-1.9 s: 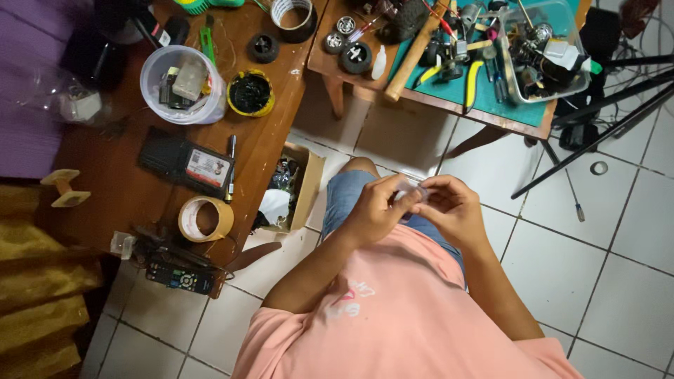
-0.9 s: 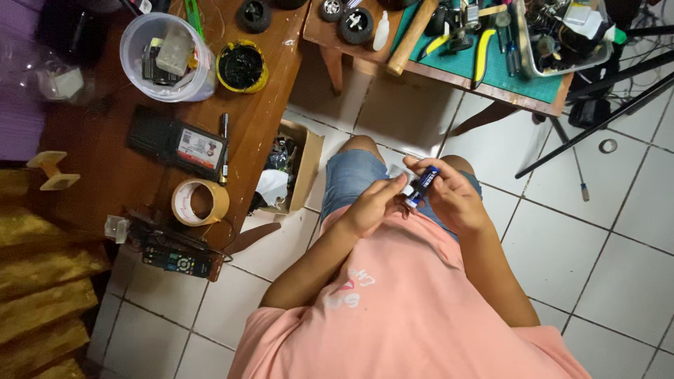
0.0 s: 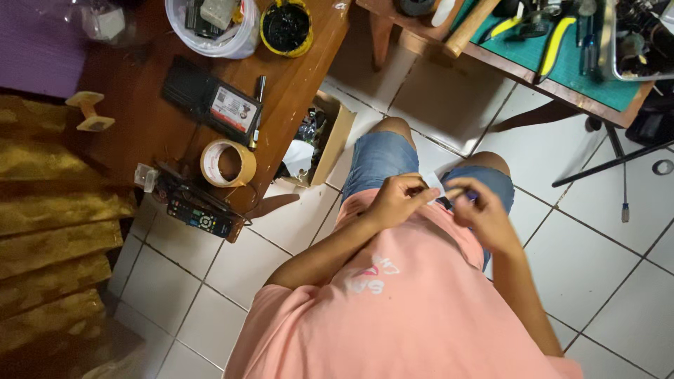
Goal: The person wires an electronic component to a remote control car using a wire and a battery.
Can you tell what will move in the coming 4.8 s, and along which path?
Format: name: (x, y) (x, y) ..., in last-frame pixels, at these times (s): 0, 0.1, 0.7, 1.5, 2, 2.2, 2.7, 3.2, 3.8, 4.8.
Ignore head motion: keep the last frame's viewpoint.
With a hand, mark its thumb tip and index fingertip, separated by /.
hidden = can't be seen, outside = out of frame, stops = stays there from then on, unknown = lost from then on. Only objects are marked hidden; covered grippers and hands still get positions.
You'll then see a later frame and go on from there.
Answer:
blue cylindrical battery: (471, 196) (465, 202) (441, 209) (461, 199) (453, 197) (449, 199) (445, 197) (456, 187) (482, 157) (588, 32)
small white wrapper scrap: (433, 183) (438, 189) (425, 201) (427, 191) (419, 191) (420, 190) (375, 161) hidden hidden hidden
left hand: (437, 192)/(432, 195) (436, 195)/(426, 195) (428, 209)/(423, 194) (419, 185)/(427, 186) (424, 199)/(426, 183) (414, 192)/(416, 185) (372, 167)/(373, 163) (309, 142)/(308, 140) (296, 110)/(305, 109) (362, 145)/(361, 149)
right hand: (461, 195)/(457, 186) (443, 200)/(439, 193) (428, 207)/(422, 214) (432, 196)/(439, 197) (426, 189)/(427, 189) (425, 190)/(426, 195) (423, 196)/(418, 185) (448, 181)/(442, 179) (466, 151)/(453, 153) (599, 22)/(573, 13)

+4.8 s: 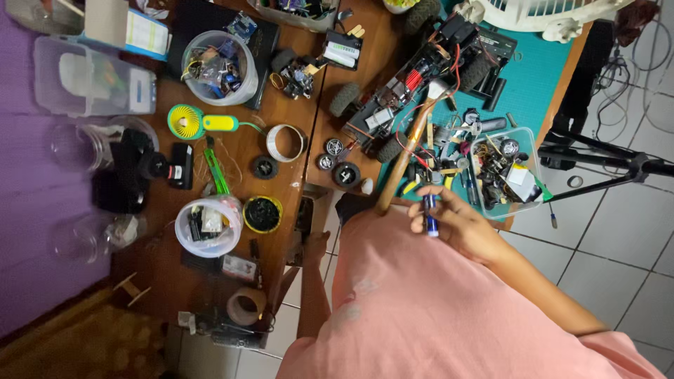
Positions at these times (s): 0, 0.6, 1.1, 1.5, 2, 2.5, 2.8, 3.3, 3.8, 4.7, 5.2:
blue cylindrical battery: (431, 215) (459, 210) (472, 212) (471, 212) (469, 176) (450, 158) (416, 136) (404, 132) (404, 133) (396, 132) (397, 132)
left hand: (330, 233)/(330, 234) (362, 141)/(362, 132) (369, 135)/(370, 130) (363, 129)/(363, 124) (366, 104)/(365, 100) (372, 105)/(371, 103) (368, 110)/(368, 109) (373, 89)/(374, 86) (380, 102)/(380, 100) (387, 117)/(388, 115) (386, 119)/(388, 114)
right hand: (434, 211)/(421, 195) (465, 202)/(457, 189) (484, 228)/(468, 188) (458, 221)/(448, 202) (456, 191)/(444, 175) (438, 174)/(452, 150) (410, 154)/(421, 120) (403, 149)/(408, 119) (403, 149)/(410, 118) (396, 147)/(400, 120) (397, 147)/(399, 120)

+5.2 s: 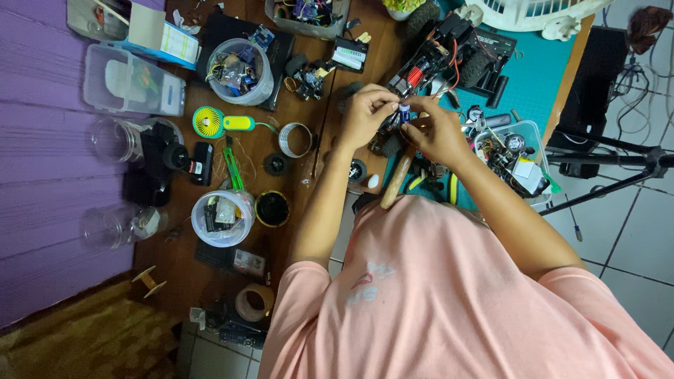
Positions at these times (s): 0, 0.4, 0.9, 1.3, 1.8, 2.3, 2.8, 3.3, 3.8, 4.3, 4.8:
blue cylindrical battery: (404, 114) (408, 110) (407, 108) (407, 93) (406, 87) (406, 87) (406, 88) (406, 91) (392, 85) (388, 89) (389, 93)
black pistol-grip RC transmitter: (170, 156) (170, 156) (170, 156) (170, 156) (170, 156) (170, 156) (170, 156) (170, 156) (170, 156) (155, 160) (169, 160)
left hand: (396, 105)/(397, 100) (388, 109)/(385, 100) (393, 103)/(389, 95) (385, 105)/(386, 98) (385, 103)/(385, 97) (385, 105)/(385, 99) (386, 106)/(386, 100) (331, 104)/(322, 98) (187, 196)/(145, 192) (189, 179)/(181, 175) (196, 174)/(191, 169)
right hand: (405, 129)/(406, 102) (405, 124)/(413, 98) (406, 112)/(415, 93) (408, 91)/(419, 80) (405, 84)/(416, 72) (394, 106)/(418, 71) (393, 108)/(415, 70) (394, 107)/(414, 70) (379, 103)/(395, 69) (375, 107)/(393, 79) (378, 113)/(397, 75)

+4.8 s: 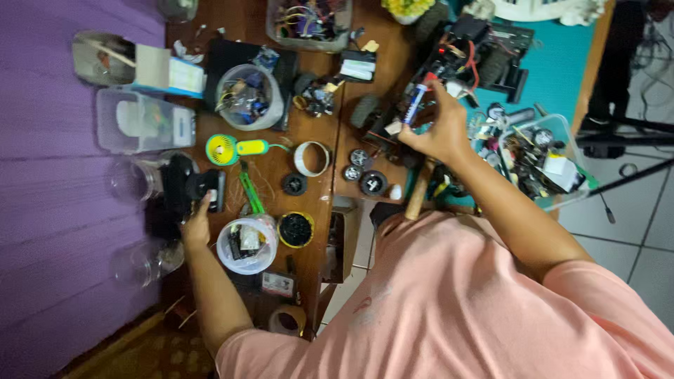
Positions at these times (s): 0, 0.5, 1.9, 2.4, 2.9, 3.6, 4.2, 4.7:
black pistol-grip RC transmitter: (187, 187) (129, 232) (413, 189) (417, 189) (414, 189) (416, 194) stops
left hand: (212, 196)/(206, 191) (175, 230)/(175, 229) (422, 196)/(426, 172) (423, 199)/(425, 174) (419, 198)/(424, 179) (423, 204)/(427, 206) stops

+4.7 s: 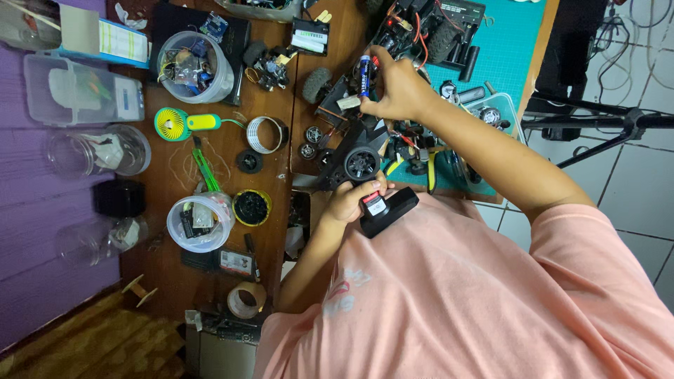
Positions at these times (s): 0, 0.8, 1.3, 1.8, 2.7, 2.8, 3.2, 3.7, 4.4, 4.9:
left hand: (375, 183)/(379, 185) (376, 184)/(379, 185) (375, 184)/(379, 187) (376, 183)/(379, 185) (374, 181)/(380, 174) (374, 181)/(380, 172) (374, 182)/(380, 177) (375, 183)/(380, 179) (375, 183)/(381, 173) (375, 181)/(381, 182)

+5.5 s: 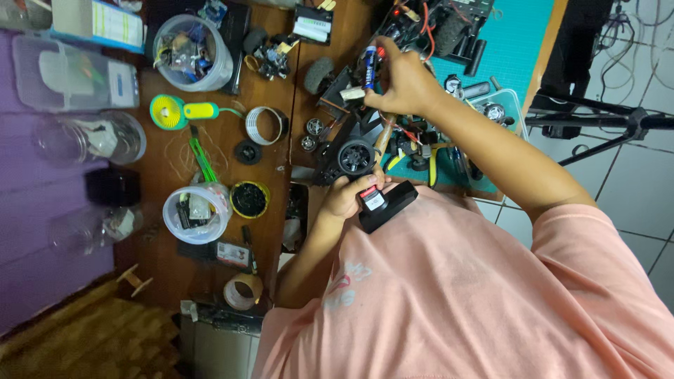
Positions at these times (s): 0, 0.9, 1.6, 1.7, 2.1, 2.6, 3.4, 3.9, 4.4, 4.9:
black pistol-grip RC transmitter: (361, 168) (393, 157) (366, 171) (365, 171) (363, 164) stops
left hand: (373, 176)/(378, 179) (403, 171)/(408, 171) (378, 184)/(379, 184) (378, 184)/(380, 185) (374, 175)/(380, 168) (374, 176)/(382, 159) (375, 176)/(378, 180) stops

